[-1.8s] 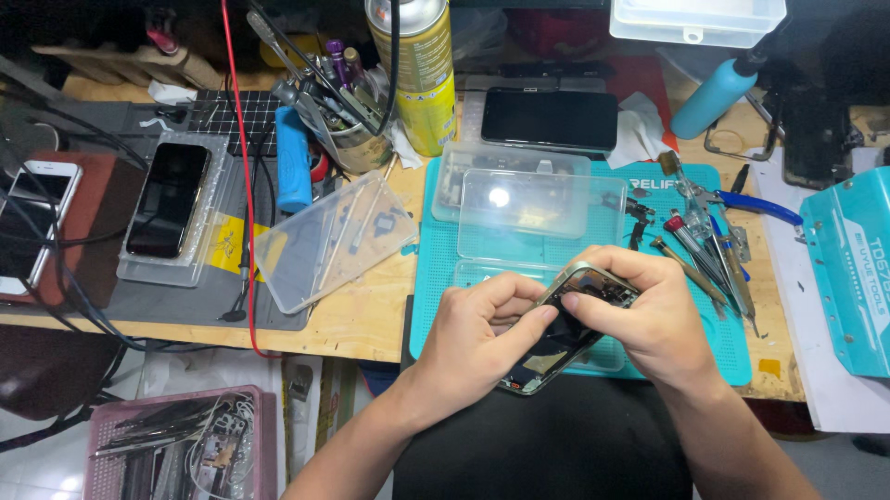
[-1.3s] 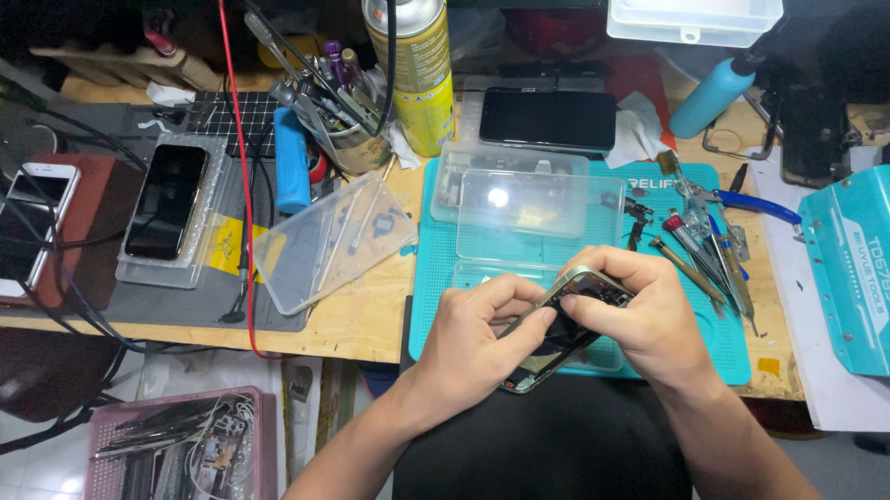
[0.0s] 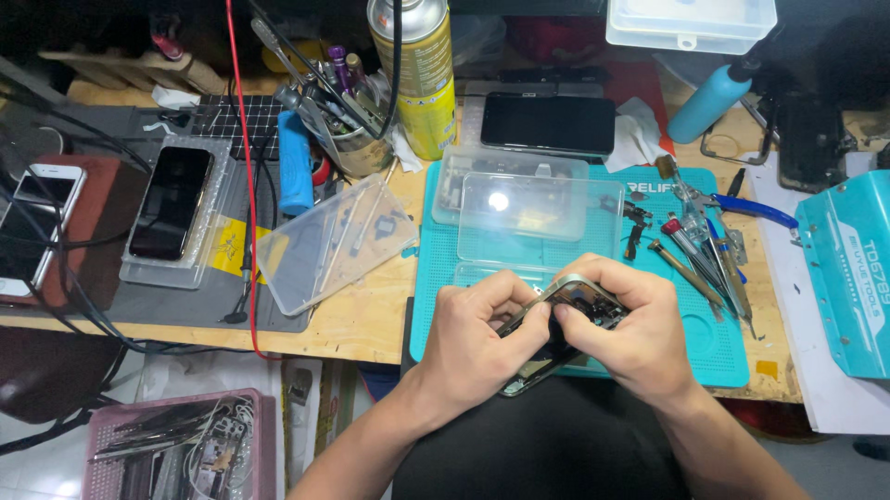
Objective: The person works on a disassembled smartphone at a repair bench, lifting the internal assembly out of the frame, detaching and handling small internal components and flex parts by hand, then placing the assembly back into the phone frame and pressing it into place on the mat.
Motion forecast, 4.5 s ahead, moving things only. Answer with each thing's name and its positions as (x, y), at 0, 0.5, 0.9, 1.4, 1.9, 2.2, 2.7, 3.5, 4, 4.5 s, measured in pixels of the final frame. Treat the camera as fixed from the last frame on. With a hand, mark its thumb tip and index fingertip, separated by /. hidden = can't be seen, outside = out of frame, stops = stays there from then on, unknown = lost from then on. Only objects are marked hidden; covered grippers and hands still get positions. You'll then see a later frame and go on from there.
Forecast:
opened smartphone frame with internals: (559, 335) (563, 314) (526, 298) (523, 301) (530, 306) (532, 308) (525, 269) (506, 277) (508, 273) (519, 274)
left hand: (545, 308)/(533, 313) (543, 312)/(532, 292) (507, 269)/(500, 241) (509, 277)/(499, 252) (515, 285)/(504, 258) (517, 289)/(504, 262) (540, 305)/(533, 254) (533, 286)/(529, 264) (529, 288)/(517, 250) (530, 292)/(518, 267)
right hand: (562, 310)/(558, 300) (585, 286)/(582, 274) (592, 291)/(581, 276) (587, 295)/(577, 282) (565, 305)/(558, 300) (560, 302)/(559, 306) (567, 275)/(558, 273) (550, 281)/(553, 279) (542, 283)/(549, 277) (555, 286)/(562, 277)

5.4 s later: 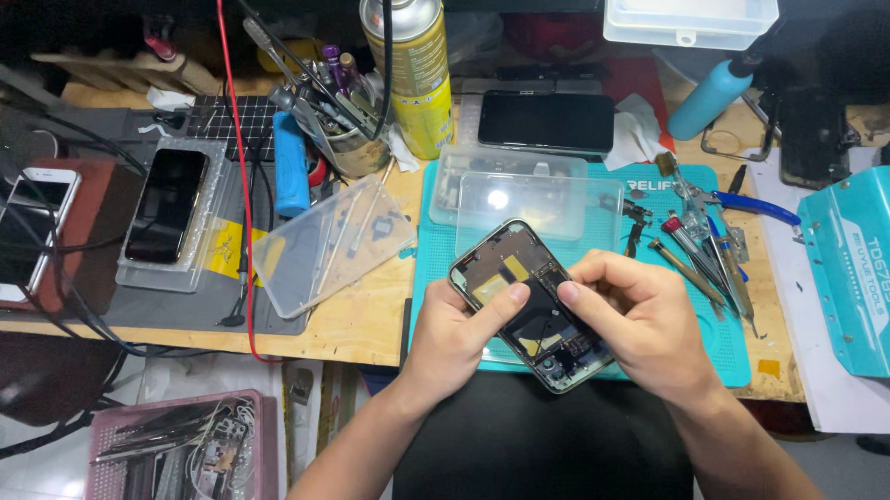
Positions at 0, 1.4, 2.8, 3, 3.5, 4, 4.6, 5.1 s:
opened smartphone frame with internals: (533, 306) (544, 294) (539, 284) (535, 290) (545, 308) (547, 307) (529, 272) (540, 279)
left hand: (519, 293)/(534, 279) (521, 335)/(513, 238) (538, 326)/(503, 240) (562, 341)/(513, 246) (583, 359)/(520, 258) (586, 358)/(518, 253) (519, 321)/(490, 221) (514, 332)/(503, 233)
right hand: (566, 291)/(560, 296) (577, 273)/(558, 225) (574, 304)/(554, 238) (553, 313)/(545, 246) (540, 322)/(549, 269) (539, 308)/(555, 262) (537, 325)/(565, 247) (576, 265)/(572, 233)

